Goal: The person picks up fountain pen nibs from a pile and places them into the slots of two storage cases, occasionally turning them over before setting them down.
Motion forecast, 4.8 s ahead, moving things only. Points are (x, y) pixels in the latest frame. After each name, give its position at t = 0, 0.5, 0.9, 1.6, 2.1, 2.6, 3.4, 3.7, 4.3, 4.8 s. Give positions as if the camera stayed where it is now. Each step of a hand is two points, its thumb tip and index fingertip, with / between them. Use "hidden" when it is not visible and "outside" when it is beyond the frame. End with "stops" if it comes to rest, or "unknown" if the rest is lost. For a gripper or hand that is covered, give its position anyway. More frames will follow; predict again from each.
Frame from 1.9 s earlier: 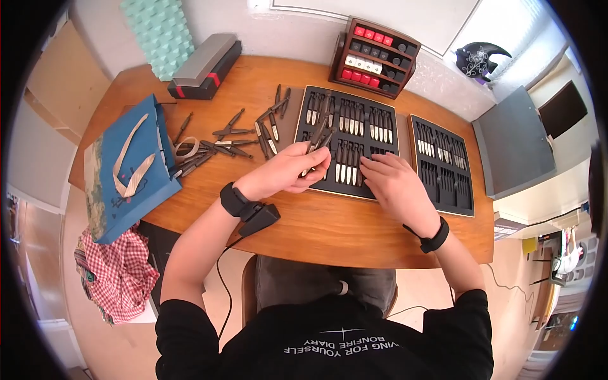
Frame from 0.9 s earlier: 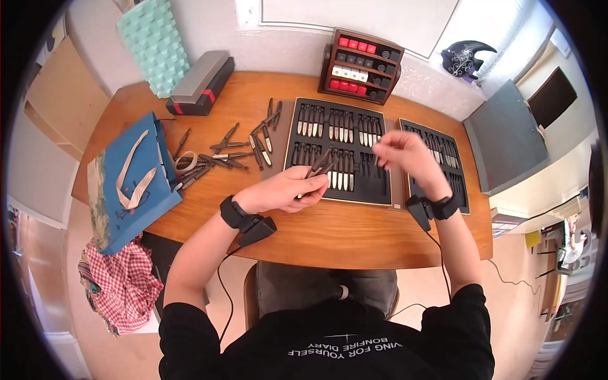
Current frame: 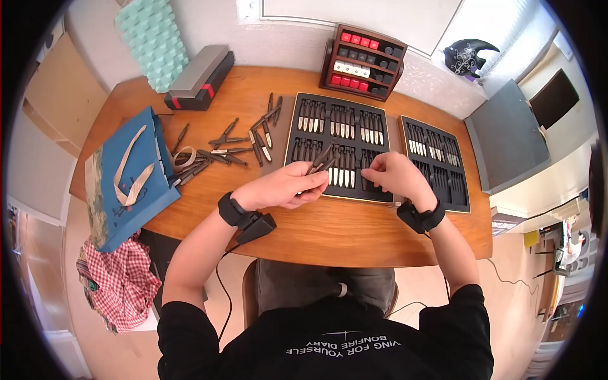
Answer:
dark pen nib with silver tip: hidden hidden hidden hidden (333, 174) (383, 170) (372, 176) stops
dark pen nib with silver tip: hidden hidden hidden hidden hidden (322, 162) (323, 167) (324, 168) (325, 169) (329, 173)
left hand: (327, 175)/(315, 193) (327, 175)/(315, 192) (329, 177)/(316, 193) (331, 181)/(317, 197) (332, 183)/(325, 208) (328, 174)/(321, 200) (330, 180)/(322, 203) unknown
right hand: (364, 172)/(375, 178) (371, 165)/(375, 165) (367, 177)/(375, 167) (370, 175)/(369, 164) (343, 172)/(337, 172) (387, 155)/(382, 156) (377, 172)/(382, 169) (372, 174)/(378, 172) (382, 176)/(377, 171) (346, 166)/(339, 162)

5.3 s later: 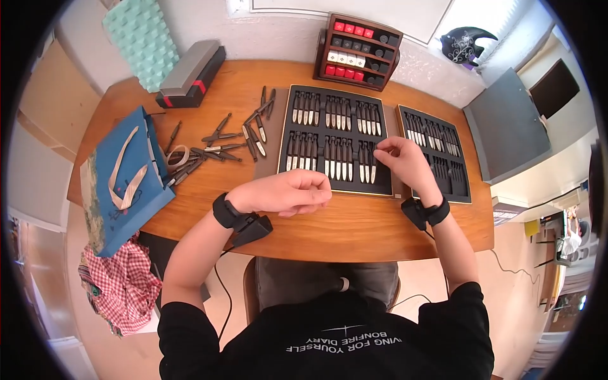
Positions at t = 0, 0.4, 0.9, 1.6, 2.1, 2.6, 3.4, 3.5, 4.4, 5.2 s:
dark pen nib with silver tip: hidden hidden hidden hidden hidden hidden hidden hidden (352, 143) (378, 165)
dark pen nib with silver tip: hidden hidden hidden hidden (241, 92) (233, 90) (248, 127) (247, 125) (353, 139) (337, 134)
left hand: (329, 194)/(318, 206) (330, 195)/(319, 204) (269, 147)/(265, 155) (254, 115)/(240, 113) (238, 99)/(228, 103) (232, 91)/(232, 105) (257, 134)/(237, 142) (252, 131)/(233, 138) (342, 150)/(340, 169) (333, 149)/(337, 167)
right hand: (378, 154)/(380, 154) (387, 169)/(379, 162) (407, 153)/(401, 147) (419, 153)/(411, 148) (418, 154)/(410, 149) unknown

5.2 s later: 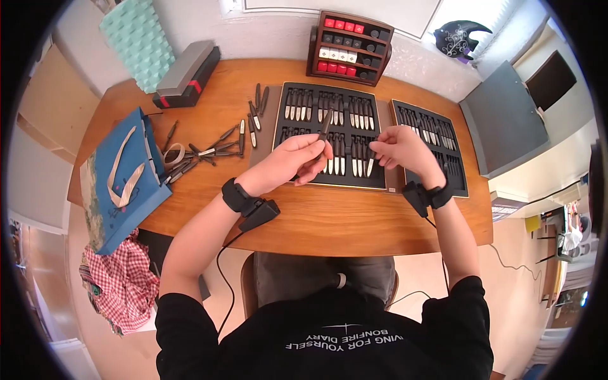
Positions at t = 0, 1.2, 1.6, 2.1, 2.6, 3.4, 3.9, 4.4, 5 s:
dark pen nib with silver tip: (326, 127) (345, 147) (386, 138) (375, 160) stops
bunch of dark pen nibs: hidden hidden hidden hidden hidden hidden (222, 141) (190, 152) (208, 135)
left hand: (323, 142)/(328, 160) (336, 161)/(334, 184) (336, 166)/(332, 186) (337, 168)/(332, 185) (335, 167)/(331, 182) (222, 155)/(208, 144) (218, 147)/(211, 136) (183, 168)/(184, 145) (194, 142)/(198, 138)
right hand: (373, 143)/(379, 149) (369, 154)/(362, 146) (388, 137)/(387, 136) (383, 159)/(386, 149) (388, 160)/(384, 158) (418, 147)/(412, 143) (416, 150)/(411, 146) stops

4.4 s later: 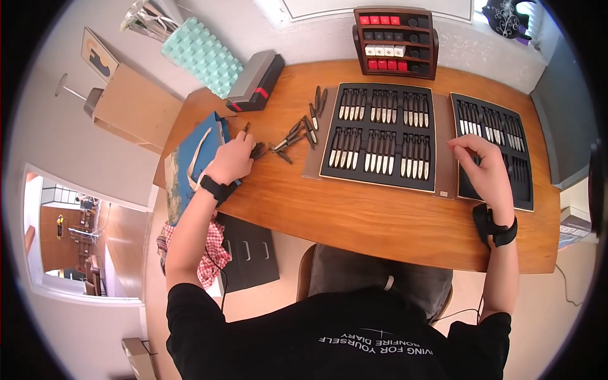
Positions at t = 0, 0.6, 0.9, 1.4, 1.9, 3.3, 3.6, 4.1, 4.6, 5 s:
dark pen nib with silver tip: hidden hidden hidden hidden hidden hidden hidden (428, 165) (485, 167) (469, 170)
bunch of dark pen nibs: (257, 149) (273, 135) (278, 123) (292, 127) (298, 115) (418, 173) (418, 173) (415, 173) (412, 168) (411, 170)
left hand: (251, 163)/(251, 144) (261, 141)/(263, 137) (272, 132)/(270, 128) (291, 139)/(281, 133) (303, 128)/(297, 138) (419, 189)/(407, 198) (417, 186)/(409, 201) (412, 178)/(413, 200) (411, 174)/(413, 192) (411, 176)/(414, 193)
right hand: (459, 149)/(454, 146) (460, 149)/(455, 146) (460, 149)/(455, 145) (460, 150)/(455, 146) (460, 153)/(454, 148) (467, 162)/(472, 159) (473, 167)/(472, 160) (437, 165)/(430, 166) (490, 145)/(490, 147) (470, 158)/(473, 158)

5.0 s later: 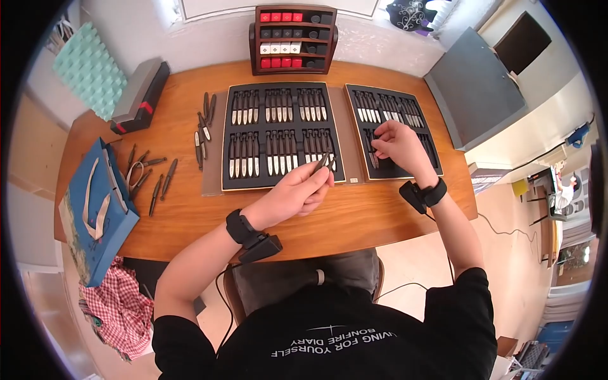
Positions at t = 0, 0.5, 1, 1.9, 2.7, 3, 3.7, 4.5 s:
dark pen nib with silver tip: hidden hidden (341, 171) (380, 153) stops
bunch of dark pen nibs: (323, 164) (325, 172) (323, 179) (325, 171) (172, 172) (169, 175) (206, 136) (274, 163)
left hand: (325, 170)/(330, 186) (327, 177)/(333, 190) (329, 176)/(330, 199) (328, 176)/(328, 198) (177, 178)/(161, 177) (169, 183)/(155, 181) (208, 146)/(188, 149) (277, 153)/(284, 161)
right hand: (375, 142)/(377, 141) (383, 146)/(378, 140) (353, 162)/(345, 163) (382, 146)/(382, 141) (387, 139)/(378, 127) (391, 140)/(383, 132) (391, 140)/(384, 134) (312, 141)/(305, 143)

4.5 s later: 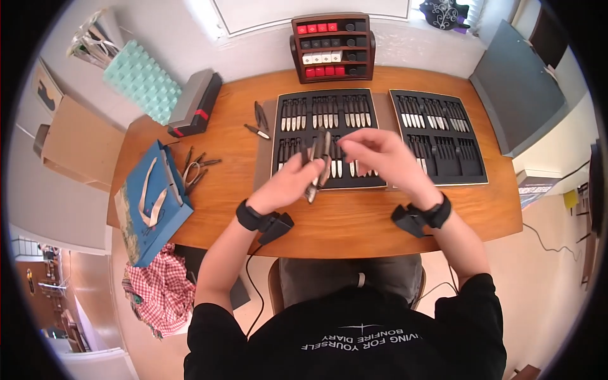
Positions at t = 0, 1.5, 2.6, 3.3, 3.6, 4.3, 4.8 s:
dark pen nib with silver tip: (327, 148) (431, 144) (427, 159) stops
dark pen nib with silver tip: hidden hidden hidden (343, 165) (424, 148) (432, 161) (432, 158)
bunch of dark pen nibs: (315, 167) (312, 169) (315, 172) (319, 189) (317, 185) (318, 186) (275, 154)
left hand: (318, 158)/(325, 165) (318, 165)/(323, 174) (324, 170)/(327, 179) (334, 182)/(331, 196) (332, 176)/(328, 194) (334, 179)/(327, 196) (288, 148)/(287, 176)
right hand: (349, 147)/(344, 149) (438, 150)/(437, 144) (429, 166)/(426, 146) (356, 154)/(351, 155) (432, 130)/(431, 129) (436, 157)/(433, 147) (440, 139)/(433, 136)

